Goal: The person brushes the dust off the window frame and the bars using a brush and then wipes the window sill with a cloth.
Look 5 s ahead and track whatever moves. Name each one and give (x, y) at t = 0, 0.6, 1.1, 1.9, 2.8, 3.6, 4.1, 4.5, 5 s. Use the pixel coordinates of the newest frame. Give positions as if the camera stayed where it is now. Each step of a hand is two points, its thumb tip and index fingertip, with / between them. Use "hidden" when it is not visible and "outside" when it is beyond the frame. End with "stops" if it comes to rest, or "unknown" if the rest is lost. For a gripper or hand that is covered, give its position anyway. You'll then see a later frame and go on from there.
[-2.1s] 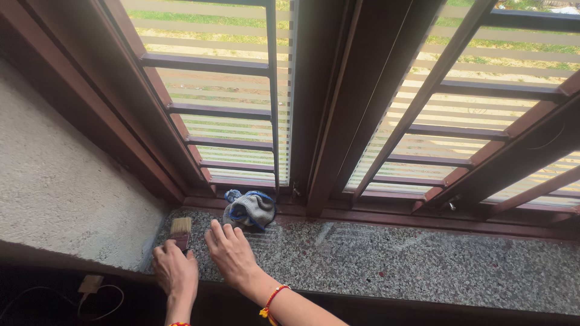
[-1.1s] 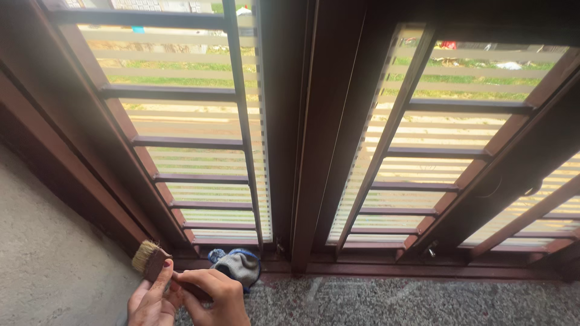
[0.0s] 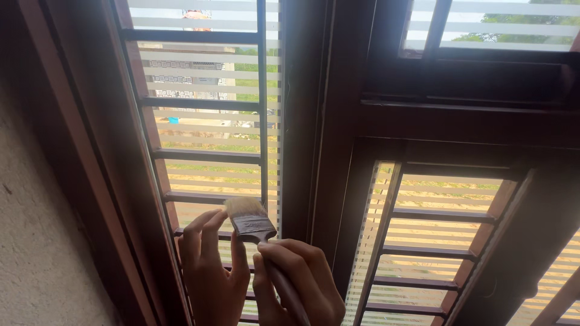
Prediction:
paint brush with brown handle: (260, 239) (231, 185) (189, 165) (202, 140) (175, 111) (193, 143) (188, 143) (161, 169) (203, 134)
left hand: (240, 235)/(222, 212) (194, 171)/(188, 144) (205, 174)/(184, 148) (156, 167)/(145, 141) (140, 183)/(136, 150) (141, 171)/(133, 143) (142, 175)/(140, 150) (145, 174)/(143, 152) (143, 178)/(142, 154)
right hand: (260, 257)/(263, 247) (219, 205)/(228, 184) (190, 161)/(203, 160) (181, 139)/(192, 144) (181, 155)/(172, 132) (150, 170)/(164, 141) (166, 162)/(168, 139) (160, 163)/(159, 160) (194, 156)/(186, 146)

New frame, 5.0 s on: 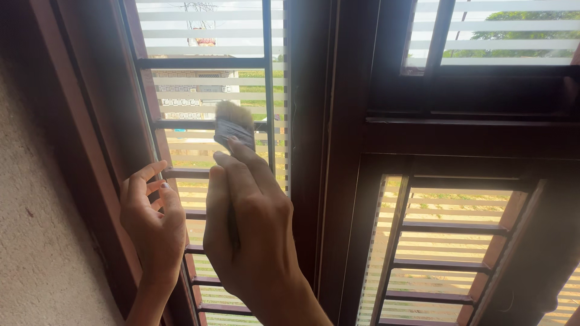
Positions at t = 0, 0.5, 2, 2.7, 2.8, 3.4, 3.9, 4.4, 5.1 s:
paint brush with brown handle: (233, 148) (209, 173) (219, 87) (187, 137) (215, 130) (246, 201) (268, 196) (258, 225) (262, 191)
left hand: (166, 189)/(165, 165) (174, 183)/(173, 159) (164, 150)/(154, 119) (155, 165)/(140, 144) (159, 167)/(143, 147) (244, 195)/(225, 164) (214, 185)/(214, 157) (221, 185)/(222, 158) (218, 175)/(231, 167)
right hand: (225, 170)/(215, 159) (246, 140)/(217, 167) (194, 61)/(181, 35) (183, 96)/(160, 65) (211, 118)/(204, 73) (242, 225)/(236, 209) (272, 230)/(264, 223) (279, 230)/(265, 218) (259, 226)/(263, 208)

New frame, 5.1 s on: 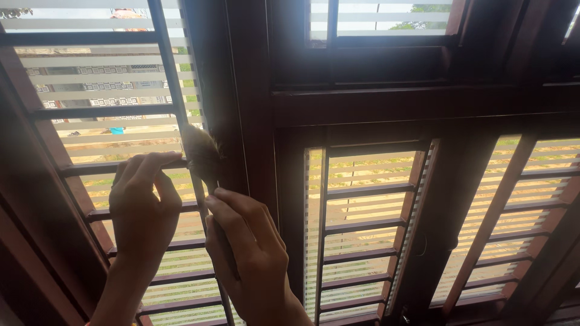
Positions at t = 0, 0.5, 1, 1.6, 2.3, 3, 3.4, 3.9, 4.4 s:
paint brush with brown handle: (211, 183) (176, 164) (106, 156) (100, 197) (158, 214) (203, 183) (164, 94) (197, 190) (203, 203)
left hand: (158, 170)/(173, 159) (132, 177)/(123, 143) (118, 174)/(80, 144) (93, 170)/(72, 158) (82, 192)/(81, 163) (174, 150)/(149, 130) (188, 169)/(173, 157) (177, 154)/(170, 145) (182, 153)/(177, 142)
right hand: (212, 223)/(214, 202) (171, 189)/(177, 175) (96, 168)/(105, 170) (96, 222)/(109, 202) (158, 264)/(160, 241) (200, 202)/(200, 174) (147, 154)/(148, 128) (168, 235)/(190, 231) (185, 250)/(199, 252)

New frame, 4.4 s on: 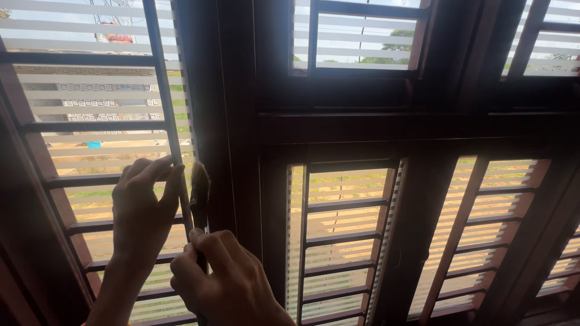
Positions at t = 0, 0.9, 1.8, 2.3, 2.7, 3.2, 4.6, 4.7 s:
paint brush with brown handle: (199, 219) (215, 253) (225, 307) outside outside outside outside outside
left hand: (179, 172)/(175, 162) (204, 231)/(170, 215) (186, 286)/(168, 259) outside/(170, 308) outside outside outside outside
right hand: (180, 265)/(194, 266) (185, 301)/(198, 303) outside outside outside outside outside outside

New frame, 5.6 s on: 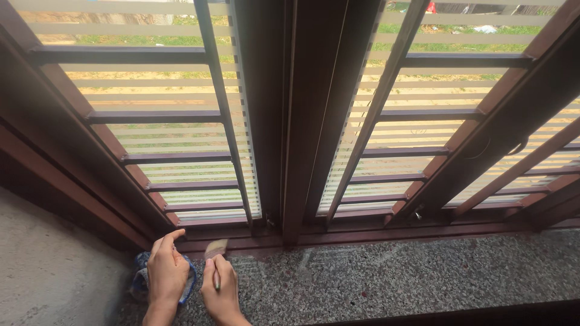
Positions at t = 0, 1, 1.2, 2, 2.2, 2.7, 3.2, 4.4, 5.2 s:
paint brush with brown handle: (216, 257) (175, 257) (174, 254) (163, 250) (156, 258) (162, 261) (165, 257) (32, 159) (146, 203)
grey and blue cloth: (145, 279) (144, 280) (142, 281) (157, 285) stops
left hand: (176, 251)/(180, 230) (172, 286)/(172, 272) (165, 284)/(167, 271) (142, 261)/(137, 257) (140, 261)/(143, 266) (133, 272)/(138, 282) (138, 264)/(146, 261) (111, 264)/(79, 240) (82, 239)/(79, 209)
right hand: (212, 258)/(214, 270) (173, 275)/(177, 270) (175, 273)/(175, 267) (171, 263)/(163, 255) (166, 269)/(159, 263) (168, 270)/(163, 265) (175, 266)/(166, 262) (55, 215)/(46, 180) (165, 224)/(152, 212)

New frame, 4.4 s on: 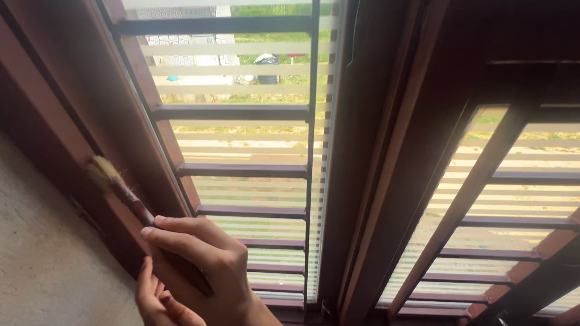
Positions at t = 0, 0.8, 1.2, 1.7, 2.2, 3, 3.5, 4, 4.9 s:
paint brush with brown handle: (143, 214) (205, 248) (199, 257) (204, 268) (207, 299) (228, 288) (223, 307) (186, 59) (104, 1)
left hand: (168, 297)/(146, 270) (153, 273)/(151, 243) (137, 270)/(145, 247) (147, 269)/(158, 254) (159, 268)/(169, 257) (165, 291)/(178, 282) (158, 284)/(163, 268) (39, 76)/outside outside
right hand: (148, 257)/(149, 231) (217, 269)/(209, 257) (209, 281)/(200, 268) (218, 290)/(216, 279) (215, 310)/(213, 302) (229, 296)/(230, 291) (227, 310)/(226, 302) (229, 136)/(213, 96) (154, 42)/(119, 11)

